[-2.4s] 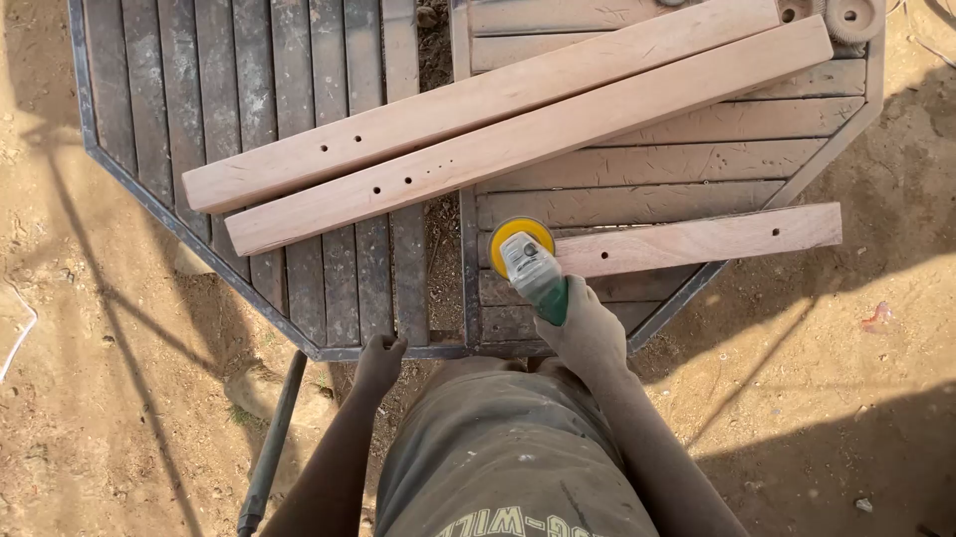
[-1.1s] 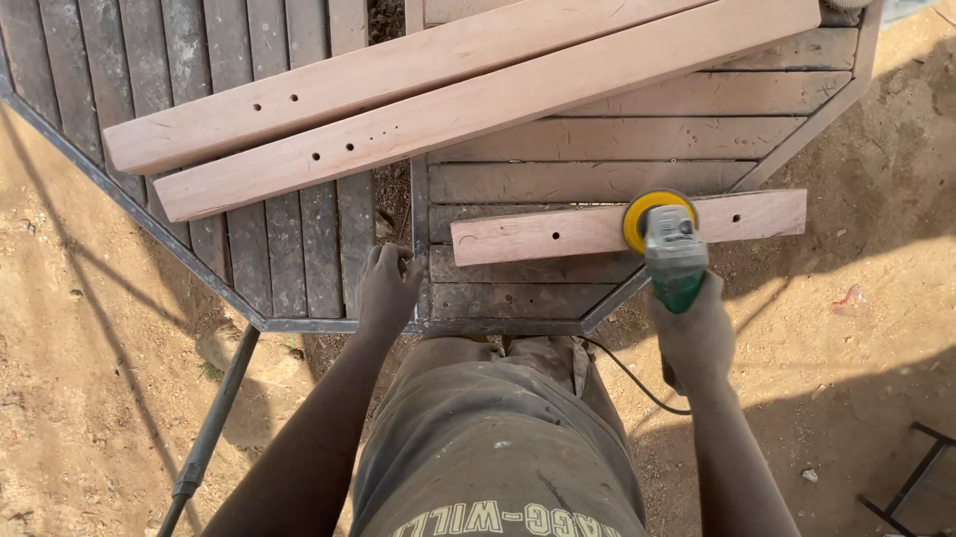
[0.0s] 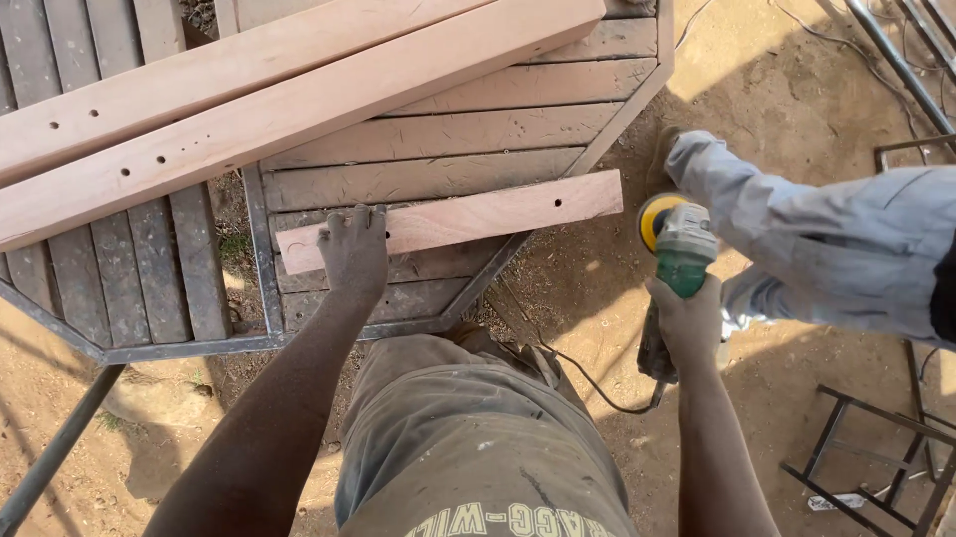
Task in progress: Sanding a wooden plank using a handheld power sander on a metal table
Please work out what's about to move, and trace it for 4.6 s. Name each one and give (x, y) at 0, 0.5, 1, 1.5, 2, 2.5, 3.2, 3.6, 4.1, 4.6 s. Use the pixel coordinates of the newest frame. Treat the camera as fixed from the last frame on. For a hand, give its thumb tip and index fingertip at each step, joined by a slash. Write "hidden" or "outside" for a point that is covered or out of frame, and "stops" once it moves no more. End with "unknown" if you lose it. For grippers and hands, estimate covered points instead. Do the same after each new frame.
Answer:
green angle grinder with yellow sanding disc: (680, 268) (649, 281) (482, 288) (405, 316) (388, 354) (352, 319) (337, 307) (316, 308) (307, 324) (299, 337)
short wooden plank with two holes: (453, 221) (463, 265) (473, 265) (473, 265) (462, 263) (476, 263) (493, 264) (476, 264) stops
left hand: (380, 253)/(376, 213) (385, 290)/(375, 282) (489, 320)/(493, 349) (353, 338)/(354, 358) (262, 287)/(279, 263) (239, 278)/(291, 280) (255, 274)/(311, 282) (228, 272)/(294, 282) (217, 272)/(288, 281) (222, 268)/(296, 282)
right hand: (648, 282)/(690, 280) (614, 293)/(645, 293) (449, 333)/(482, 317) (368, 354)/(412, 344) (350, 381)/(390, 379) (313, 358)/(363, 344) (302, 348)/(352, 332) (284, 348)/(335, 333) (280, 374)/(327, 351) (276, 386)/(325, 359)

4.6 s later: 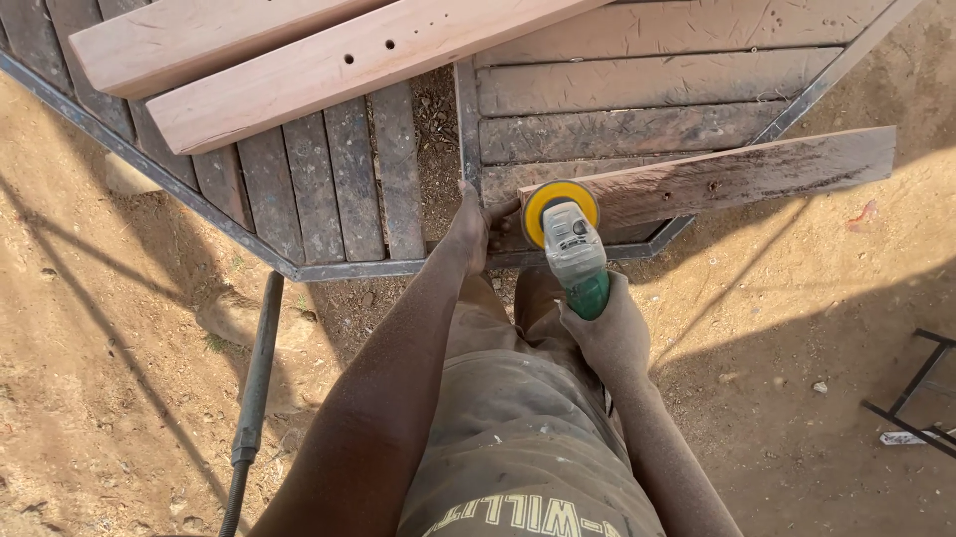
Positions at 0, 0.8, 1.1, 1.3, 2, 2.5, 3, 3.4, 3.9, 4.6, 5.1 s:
green angle grinder with yellow sanding disc: (575, 257) (582, 264) (595, 263) (604, 263) (599, 271) (636, 257) (709, 249) (588, 248) (711, 233) (765, 239) (623, 205)
right hand: (559, 308)/(600, 281) (565, 314)/(607, 286) (572, 315)/(614, 291) (580, 315)/(622, 292) (587, 323)/(626, 296) (609, 306)/(648, 290) (669, 277)/(712, 273) (587, 306)/(621, 273) (671, 264)/(714, 256) (724, 258)/(765, 261) (604, 259)/(644, 236)

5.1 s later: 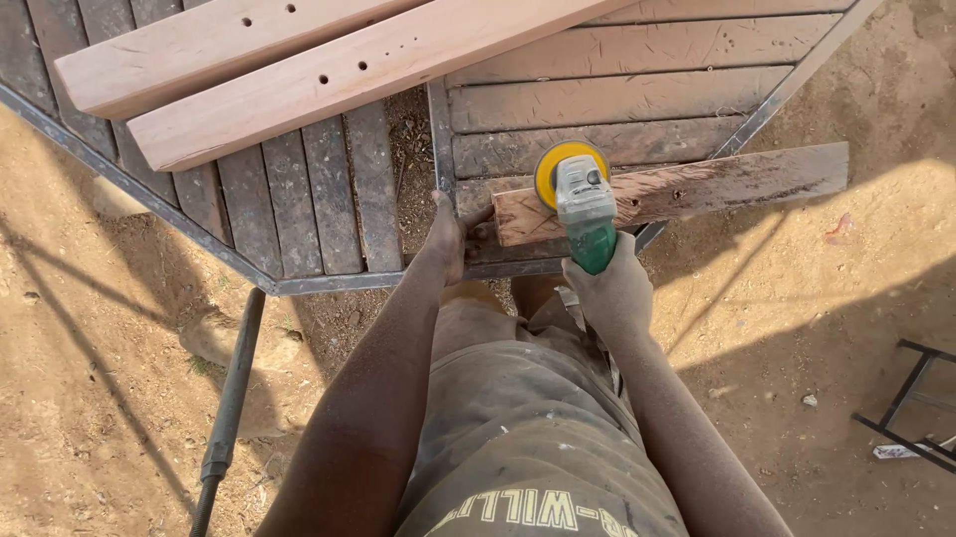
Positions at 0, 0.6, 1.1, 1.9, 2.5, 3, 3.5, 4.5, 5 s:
green angle grinder with yellow sanding disc: (586, 212) (670, 232) (633, 229) (627, 223) (713, 272) (694, 280) (615, 246) (631, 237) (601, 241)
left hand: (432, 190)/(499, 205) (516, 210)/(505, 207) (510, 210)/(500, 206) (413, 213)/(454, 217) (430, 209)/(459, 221) (500, 244)/(494, 203) (510, 262)/(515, 221) (493, 258)/(498, 215) (462, 242)/(460, 213)
right hand: (569, 264)/(608, 242) (639, 271)/(680, 255) (611, 281)/(649, 263) (620, 281)/(654, 248) (673, 296)/(716, 292) (661, 305)/(702, 296) (605, 298)/(643, 272) (614, 290)/(651, 267) (582, 293)/(621, 272)

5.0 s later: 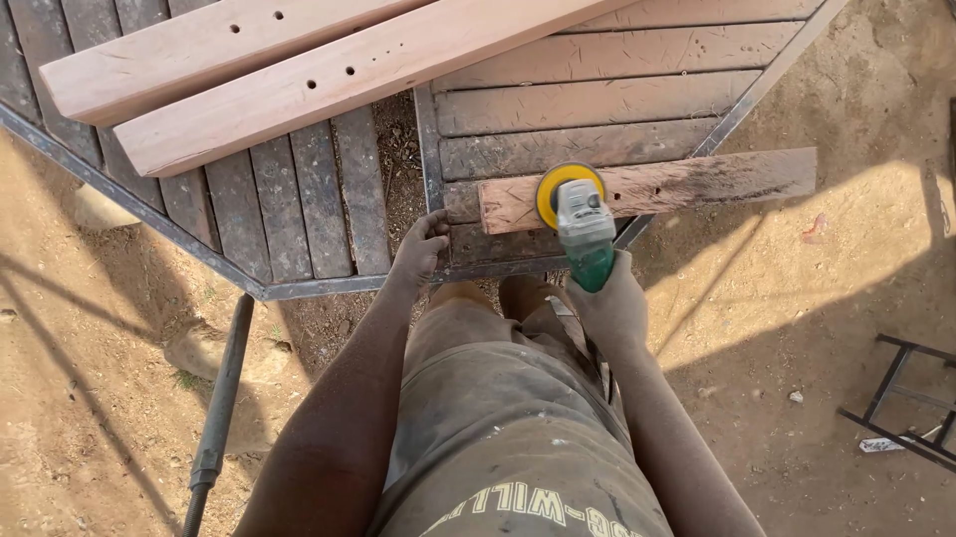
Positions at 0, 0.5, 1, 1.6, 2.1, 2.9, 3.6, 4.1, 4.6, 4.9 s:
green angle grinder with yellow sanding disc: (584, 233) (656, 250) (594, 222) (833, 227) (783, 200) (825, 196) (909, 203) (906, 228) (817, 149) (725, 104)
short wooden plank with two holes: (650, 188) (650, 188) (650, 188) (663, 184) (677, 183) (675, 181) (672, 185) (659, 183) (604, 75) (587, 85)
left hand: (450, 241)/(447, 213) (432, 255)/(444, 222) (450, 242)/(450, 245) (590, 207)/(536, 205) (594, 204)/(533, 197) (600, 206)/(539, 202) (591, 206)/(532, 196) (636, 210)/(655, 159) (593, 100)/(578, 59) (509, 119)/(470, 105)
right hand: (567, 284)/(605, 263) (622, 275)/(663, 275) (581, 274)/(619, 253) (796, 248)/(838, 245) (768, 249)/(799, 228) (795, 231)/(827, 219) (875, 215)/(902, 223) (856, 240)/(882, 252) (784, 181)/(808, 171) (716, 156)/(747, 122)

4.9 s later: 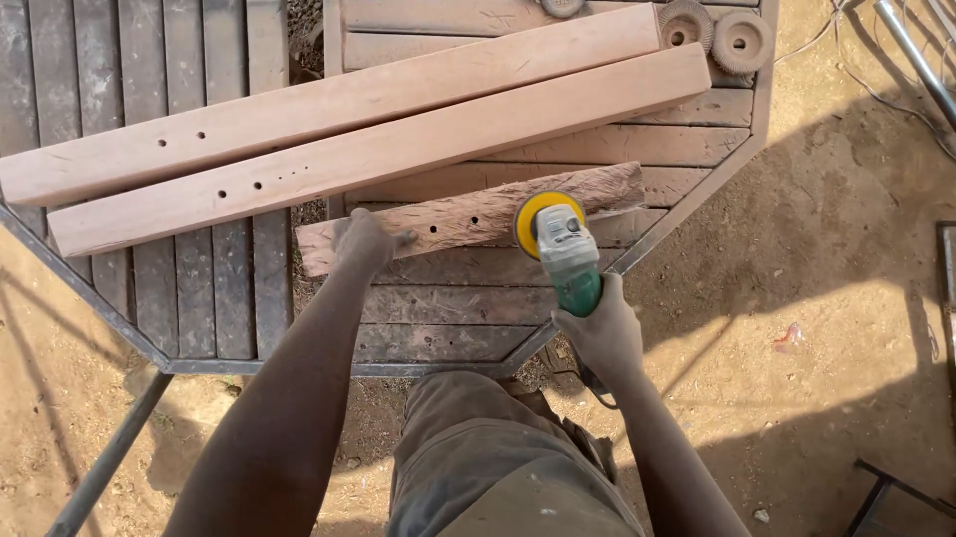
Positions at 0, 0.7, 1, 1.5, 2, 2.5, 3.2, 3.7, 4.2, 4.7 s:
green angle grinder with yellow sanding disc: (569, 265) (693, 260) (553, 249) (651, 263) (522, 252) (712, 249) (694, 230) (516, 233) (669, 216) (524, 211)
left hand: (398, 239)/(366, 221) (390, 227)/(378, 209) (388, 236)/(390, 214) (382, 244)/(403, 235) (379, 241)/(411, 244) (382, 239)/(407, 245) (419, 236)/(368, 223) (413, 222)/(368, 215) (402, 211)/(365, 207) (399, 228)/(363, 211)
right hand: (553, 316)/(593, 284) (660, 276)/(702, 270) (545, 302)/(578, 271) (622, 292)/(664, 277) (529, 301)/(557, 272) (678, 266)/(714, 269) (665, 255)/(703, 244) (526, 290)/(555, 254) (638, 240)/(683, 232) (524, 266)/(555, 231)

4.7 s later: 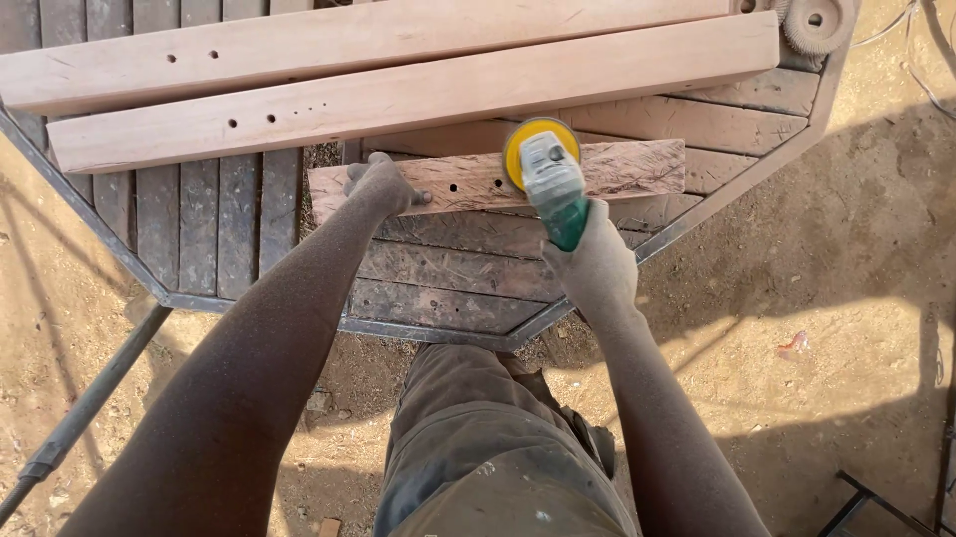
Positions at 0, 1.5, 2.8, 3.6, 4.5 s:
green angle grinder with yellow sanding disc: (553, 185) (664, 262) (672, 221) (666, 214) (518, 187)
left hand: (415, 189)/(379, 166) (411, 224)/(393, 163) (371, 223)/(412, 189) (357, 181)/(389, 207) (429, 194)/(373, 172)
right hand: (545, 245)/(584, 212) (626, 293)/(676, 280) (637, 233)/(678, 236) (626, 223)/(669, 228) (515, 250)/(551, 217)

